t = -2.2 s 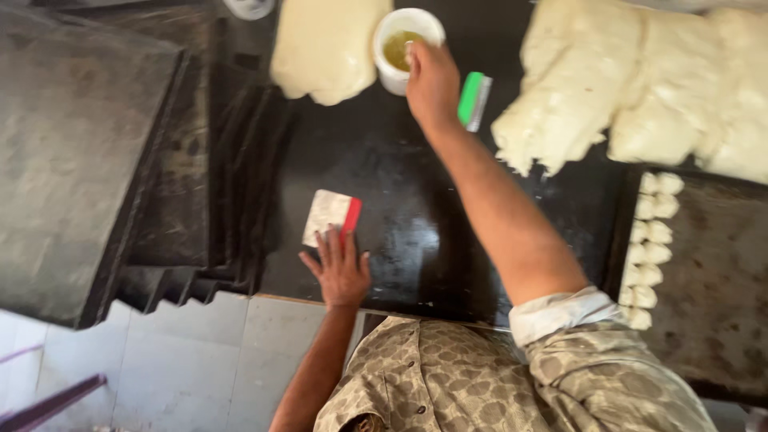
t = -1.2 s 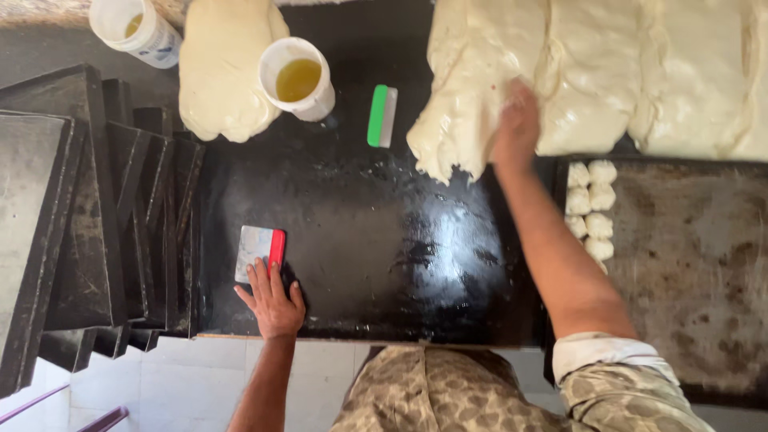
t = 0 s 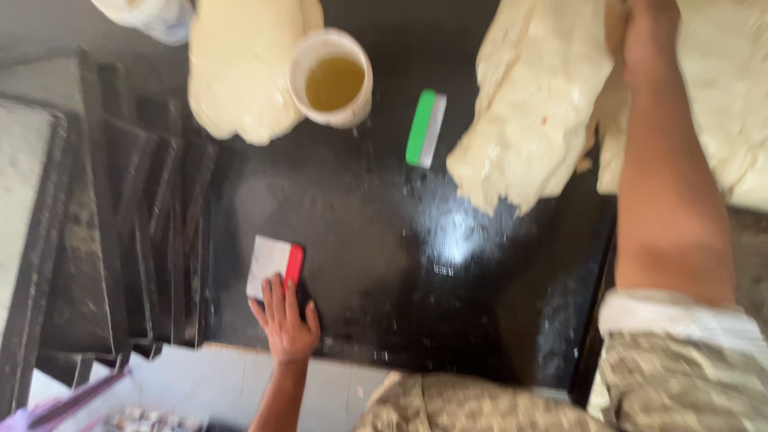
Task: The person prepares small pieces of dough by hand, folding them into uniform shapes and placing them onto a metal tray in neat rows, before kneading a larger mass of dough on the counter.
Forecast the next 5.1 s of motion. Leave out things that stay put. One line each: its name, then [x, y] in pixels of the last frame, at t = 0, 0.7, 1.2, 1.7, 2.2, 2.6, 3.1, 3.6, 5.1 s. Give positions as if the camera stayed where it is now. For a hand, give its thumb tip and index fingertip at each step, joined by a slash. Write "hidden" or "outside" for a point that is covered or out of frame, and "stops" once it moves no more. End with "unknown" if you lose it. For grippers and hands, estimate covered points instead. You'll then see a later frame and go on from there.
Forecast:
large slab of dough: [524, 112] [504, 114] [510, 118] [559, 185] [627, 277] [498, 329] [416, 320] [453, 284] [442, 310]
left hand: [309, 300]/[288, 279] [309, 305]/[287, 282] [310, 304]/[288, 282] [310, 305]/[288, 282] [311, 311]/[288, 287] [305, 312]/[281, 287] [342, 333]/[346, 319] [433, 318]/[456, 261] [427, 279]/[433, 223]

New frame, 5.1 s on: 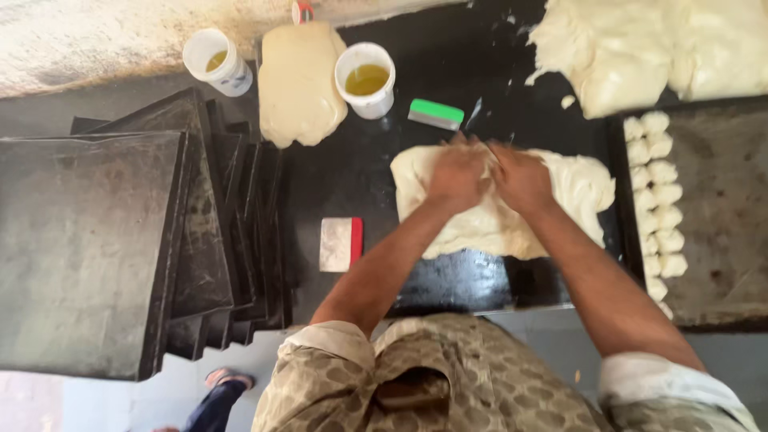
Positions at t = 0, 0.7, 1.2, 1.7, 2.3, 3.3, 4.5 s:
large slab of dough: [502, 202] [490, 189] [489, 203] [493, 189] [495, 191] [485, 197] [485, 197]
left hand: [481, 189]/[474, 139] [421, 223]/[414, 167] [451, 232]/[445, 188] [512, 229]/[515, 173] [505, 201]/[499, 161] [612, 399]/[607, 377] outside
right hand: [484, 174]/[485, 153] [411, 208]/[422, 167] [460, 212]/[471, 176] [542, 198]/[566, 164] [508, 173]/[521, 138] [658, 72]/[695, 85] outside

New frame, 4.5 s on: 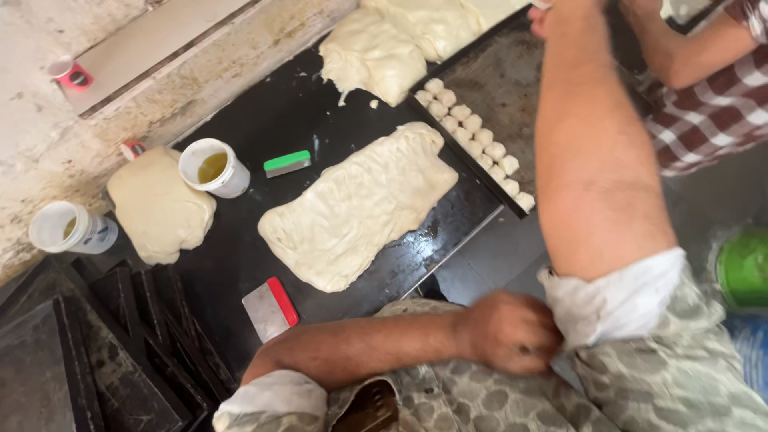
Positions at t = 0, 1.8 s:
left hand: [558, 371]/[557, 360] [573, 375]/[585, 364]

